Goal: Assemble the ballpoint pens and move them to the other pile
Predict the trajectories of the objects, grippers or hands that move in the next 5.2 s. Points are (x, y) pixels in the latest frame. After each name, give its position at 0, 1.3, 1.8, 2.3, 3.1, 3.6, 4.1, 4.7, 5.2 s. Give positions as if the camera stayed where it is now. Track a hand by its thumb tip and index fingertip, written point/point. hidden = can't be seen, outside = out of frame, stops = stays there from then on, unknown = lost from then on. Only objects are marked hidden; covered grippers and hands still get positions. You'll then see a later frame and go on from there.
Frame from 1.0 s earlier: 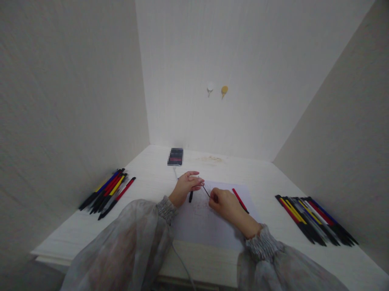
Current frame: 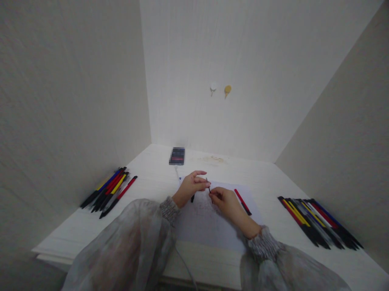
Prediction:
thin pen ink refill: (209, 188) (207, 188) (206, 187) (214, 183) (217, 181) (215, 177) (203, 172) (207, 179) (202, 174)
black pen grip tip: (193, 197) (198, 175) (199, 175) (207, 179) (206, 186) (205, 183) (201, 182) (203, 187) (199, 183)
left hand: (210, 183)/(207, 174) (195, 167)/(197, 172) (196, 168)/(198, 172) (204, 175)/(204, 177) (209, 189)/(210, 185) (209, 188)/(209, 184) (206, 187)/(206, 181) (214, 188)/(211, 192) (209, 184)/(208, 188)
right hand: (213, 195)/(210, 198) (212, 198)/(210, 200) (212, 198)/(210, 201) (219, 186)/(216, 186) (234, 178)/(231, 173) (231, 195)/(231, 197) (234, 202)/(231, 203) (215, 192)/(213, 189) (230, 185)/(231, 187)

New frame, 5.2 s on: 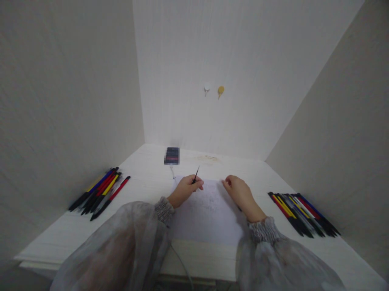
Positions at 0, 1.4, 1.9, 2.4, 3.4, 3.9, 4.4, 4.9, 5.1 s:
red ballpoint pen barrel: hidden (210, 194) (210, 194) (213, 184) (211, 184) (207, 187) (210, 184) (212, 183) (211, 187)
thin pen ink refill: (196, 173) (197, 173) (197, 173) (197, 172) (202, 183) hidden hidden hidden hidden
left hand: (204, 182)/(202, 186) (204, 181)/(202, 184) (204, 182)/(203, 184) (199, 175)/(199, 176) (200, 185)/(201, 180) (203, 188)/(203, 186) (200, 184)/(203, 183) (200, 185)/(202, 175) (201, 187)/(203, 176)
right hand: (223, 183)/(225, 184) (211, 194)/(209, 194) (211, 194)/(209, 194) (213, 184)/(213, 183) (213, 185)/(210, 184) (210, 188)/(207, 192) (217, 185)/(216, 180) (214, 185)/(216, 184) (216, 181)/(218, 189)

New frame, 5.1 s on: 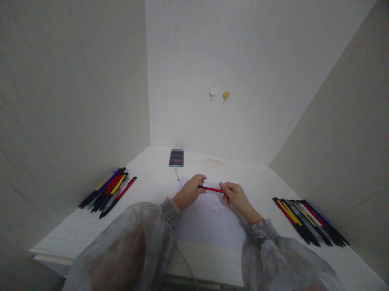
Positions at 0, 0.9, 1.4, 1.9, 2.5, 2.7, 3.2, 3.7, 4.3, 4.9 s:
red ballpoint pen barrel: (216, 190) (216, 187) (215, 187) (215, 187) (216, 186) (218, 184) (225, 182) (224, 183) (244, 185) (248, 189)
black pen grip tip: (201, 187) (199, 186) (199, 185) (199, 185) (199, 186) (201, 186) (208, 186) (207, 188) (230, 195) (234, 197)
left hand: (205, 190)/(207, 179) (205, 190)/(206, 181) (205, 191)/(205, 179) (205, 191)/(204, 179) (206, 191)/(205, 180) (209, 190)/(206, 179) (184, 159)/(176, 152) (187, 160)/(179, 150) (190, 180)/(190, 181) (188, 178)/(188, 178)
right hand: (220, 185)/(222, 192) (217, 189)/(218, 190) (219, 185)/(220, 191) (219, 187)/(219, 188) (218, 184)/(216, 184) (220, 181)/(218, 185) (228, 177)/(227, 182) (227, 178)/(226, 182) (259, 173)/(252, 178) (257, 178)/(256, 179)

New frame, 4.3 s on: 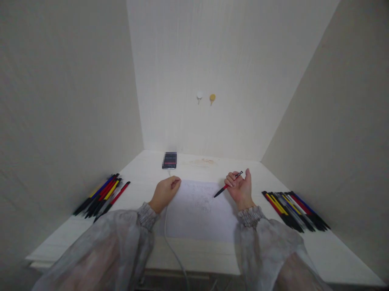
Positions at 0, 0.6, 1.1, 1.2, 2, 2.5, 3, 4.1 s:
red ballpoint pen barrel: (231, 182) (231, 186) (226, 185) (227, 183) (200, 184) (198, 184) (200, 183) (230, 172)
black pen grip tip: (219, 192) (223, 194) (222, 195) (222, 194) (191, 188) (192, 188) (195, 189) (224, 190)
left hand: (180, 182)/(181, 182) (178, 179)/(179, 180) (182, 183)/(183, 184) (183, 184)/(184, 185) (186, 193)/(184, 181) (188, 193)/(185, 180) (188, 193)/(184, 180) (184, 189)/(182, 180)
right hand: (244, 169)/(237, 175) (244, 175)/(242, 176) (241, 173)/(239, 176) (244, 172)/(240, 176) (199, 184)/(196, 183) (196, 185)/(196, 188) (199, 186)/(199, 189) (244, 167)/(236, 178)

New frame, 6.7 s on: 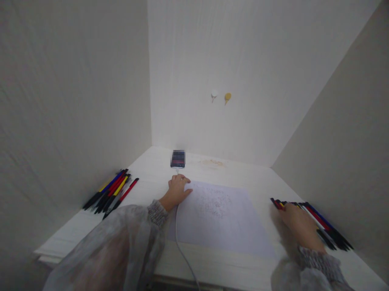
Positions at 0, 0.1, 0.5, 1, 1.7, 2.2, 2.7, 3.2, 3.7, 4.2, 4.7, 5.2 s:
red and black ballpoint pen: (123, 197) (123, 197) (123, 197) (123, 197) (151, 182) (166, 173) (200, 199) (210, 183) (207, 181) (208, 181) (208, 181) (208, 187)
left hand: (191, 190)/(190, 182) (192, 190)/(190, 182) (192, 192)/(192, 183) (185, 184)/(184, 177) (137, 183)/(137, 184) (166, 173)/(167, 176) (212, 185)/(207, 185) (199, 190)/(197, 184) (195, 183)/(195, 182) (195, 181)/(196, 186) (193, 175)/(192, 186) (193, 175)/(193, 180)
right hand: (283, 209)/(283, 213) (273, 202)/(276, 207) (215, 181)/(218, 187) (209, 188)/(211, 193) (210, 188)/(212, 193) (211, 187)/(212, 194) (213, 180)/(211, 188) (228, 176)/(223, 180) (224, 177)/(222, 183) (224, 177)/(222, 183) (221, 181)/(220, 178) (220, 180)/(214, 185)

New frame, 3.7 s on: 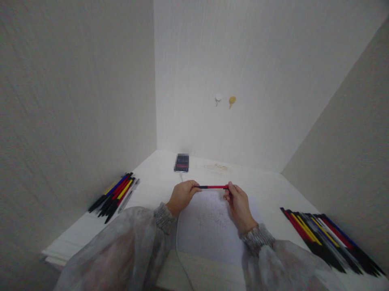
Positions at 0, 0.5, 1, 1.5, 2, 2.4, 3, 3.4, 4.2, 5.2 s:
red and black ballpoint pen: (213, 187) (213, 187) (214, 187) (213, 193) (214, 195) (213, 192) (211, 192) (211, 190) (212, 196) (237, 207)
left hand: (200, 189)/(200, 187) (199, 187)/(200, 192) (198, 180)/(196, 191) (198, 180)/(197, 186) (197, 180)/(197, 182) (197, 179)/(197, 182) (197, 179)/(196, 184) (198, 181)/(197, 179) (198, 179)/(197, 184) (201, 185)/(194, 188)
right hand: (231, 183)/(228, 190) (230, 183)/(228, 189) (227, 187)/(226, 184) (226, 186)/(219, 192) (222, 191)/(217, 201) (224, 188)/(218, 195) (220, 197)/(221, 195) (219, 200)/(222, 196) (218, 193)/(213, 201) (238, 211)/(242, 217)

